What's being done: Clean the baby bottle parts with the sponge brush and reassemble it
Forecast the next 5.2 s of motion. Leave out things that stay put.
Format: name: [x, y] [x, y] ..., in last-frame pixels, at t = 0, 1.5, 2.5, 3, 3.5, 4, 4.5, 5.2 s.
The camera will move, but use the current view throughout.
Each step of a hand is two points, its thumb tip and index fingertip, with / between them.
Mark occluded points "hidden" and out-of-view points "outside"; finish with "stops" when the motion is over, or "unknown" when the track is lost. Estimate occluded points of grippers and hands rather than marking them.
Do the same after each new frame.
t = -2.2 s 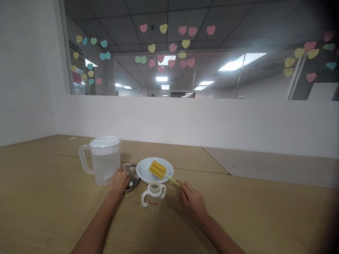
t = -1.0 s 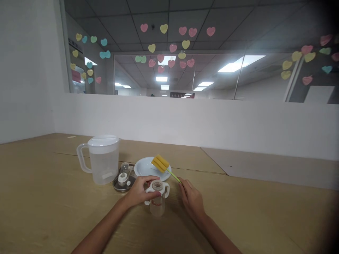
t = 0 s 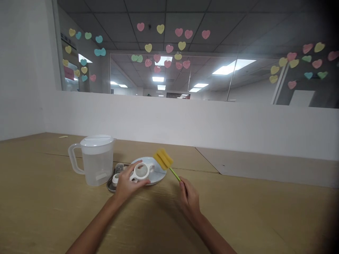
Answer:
clear baby bottle with white handles: [139, 172] [139, 168] [161, 192] [162, 199] [160, 201] stops
yellow sponge brush with green handle: [169, 167] [155, 177] [173, 180] [170, 172] stops
clear nipple with weighted straw: [125, 173] [125, 173] [125, 173] [125, 173] hidden hidden hidden [143, 155]
left hand: [148, 179]/[143, 163] [140, 171]/[146, 162] [168, 201]/[162, 183] [160, 199]/[157, 178] [131, 172]/[127, 179] [130, 171]/[125, 182] [127, 178]/[125, 181] [140, 159]/[142, 160]
right hand: [181, 183]/[175, 179] [170, 189]/[167, 187] [179, 187]/[178, 191] [171, 183]/[167, 174] [170, 185]/[164, 176] [169, 189]/[162, 178] [170, 188]/[163, 177] [161, 175]/[159, 175]

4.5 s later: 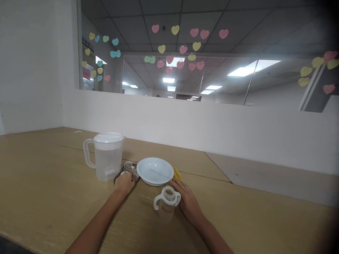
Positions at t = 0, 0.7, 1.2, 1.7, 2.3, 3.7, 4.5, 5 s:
thin wire straw brush: [159, 174] [161, 174] [154, 165] [154, 169] [154, 168] hidden hidden hidden
clear nipple with weighted straw: hidden [151, 156] [148, 172] [148, 174] stops
left hand: [134, 176]/[131, 179] [148, 159]/[149, 160] [149, 172]/[151, 175] [148, 176]/[152, 176] [149, 175]/[151, 179] stops
right hand: [177, 192]/[170, 180] [168, 178]/[165, 177] [159, 163]/[158, 166] [161, 159]/[159, 168] [158, 161]/[158, 167] [148, 167]/[150, 173] [148, 172]/[150, 179] [149, 178]/[150, 183]

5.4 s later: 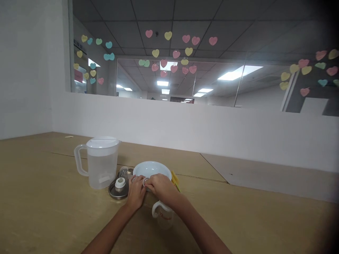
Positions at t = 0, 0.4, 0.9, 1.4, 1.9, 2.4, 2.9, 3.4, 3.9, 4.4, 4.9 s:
thin wire straw brush: hidden hidden hidden hidden [150, 178] [169, 156] [161, 172] [158, 175] [153, 180] stops
clear nipple with weighted straw: [145, 182] [144, 180] [143, 181] [144, 182] [147, 180] [147, 169] [150, 167] [155, 164] [174, 172] [173, 170] [177, 170]
white screw collar ring: [120, 183] [120, 183] [120, 183] [120, 183] [120, 183] [120, 183] [120, 183] [120, 183] [121, 182] [122, 181] [130, 174]
left hand: [147, 182]/[150, 184] [146, 182]/[150, 177] [146, 182]/[148, 179] [145, 181]/[149, 179] [146, 180]/[150, 180] [148, 174]/[148, 177] [156, 170]/[154, 176] [161, 169]/[165, 171] [133, 177]/[136, 173] [121, 180]/[125, 178] [127, 174]/[129, 167]
right hand: [147, 185]/[151, 191] [146, 180]/[146, 191] [145, 184]/[146, 196] [149, 178]/[147, 189] [152, 174]/[150, 185] [180, 151]/[177, 157] [169, 174]/[167, 177] [155, 165]/[158, 154] [166, 173]/[166, 169] [167, 169]/[168, 167] [170, 167]/[170, 165]

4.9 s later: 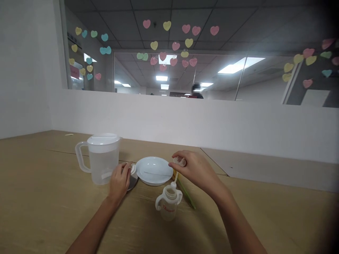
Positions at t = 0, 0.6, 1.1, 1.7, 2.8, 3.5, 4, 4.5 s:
clear nipple with weighted straw: [180, 164] [180, 164] [165, 174] [148, 185] hidden [152, 182] [148, 182] [147, 182]
white screw collar ring: [132, 169] [146, 180] [146, 178] [152, 186] [153, 192] [157, 181] [152, 180] [154, 180]
left hand: [129, 170]/[132, 163] [143, 179]/[147, 173] [141, 178]/[145, 172] [141, 187]/[149, 186] [141, 184]/[148, 185] [144, 187]/[151, 185] [147, 185]/[147, 179] [147, 185]/[149, 179]
right hand: [172, 162]/[173, 159] [172, 161]/[174, 159] [162, 188]/[166, 182] [154, 191]/[153, 186] [151, 199]/[157, 192] [158, 188]/[157, 183] [152, 183]/[149, 180] [153, 186]/[146, 177]

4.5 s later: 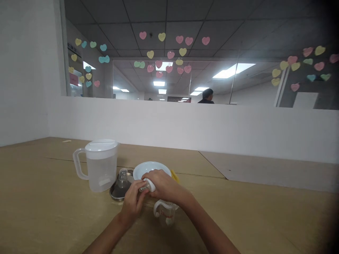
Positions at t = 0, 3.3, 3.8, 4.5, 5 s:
clear nipple with weighted straw: [144, 188] [149, 194] [149, 193] [149, 190] [158, 169]
white screw collar ring: [150, 185] [156, 190] [156, 190] [155, 187] [163, 172]
left hand: [144, 190]/[146, 184] [150, 197]/[151, 190] [151, 197]/[151, 190] [149, 195]/[151, 189] [148, 195]/[147, 182]

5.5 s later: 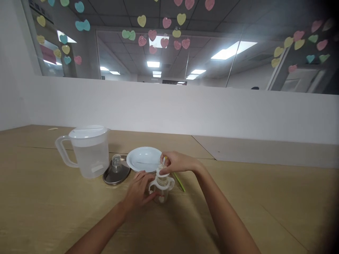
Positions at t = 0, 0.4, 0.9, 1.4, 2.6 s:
clear nipple with weighted straw: [164, 163] [162, 174] [162, 173] [162, 172] [162, 175]
right hand: [161, 174]/[162, 164] [166, 183]/[157, 172] [151, 166]/[165, 174] [164, 178]/[160, 163] [159, 184]/[160, 169]

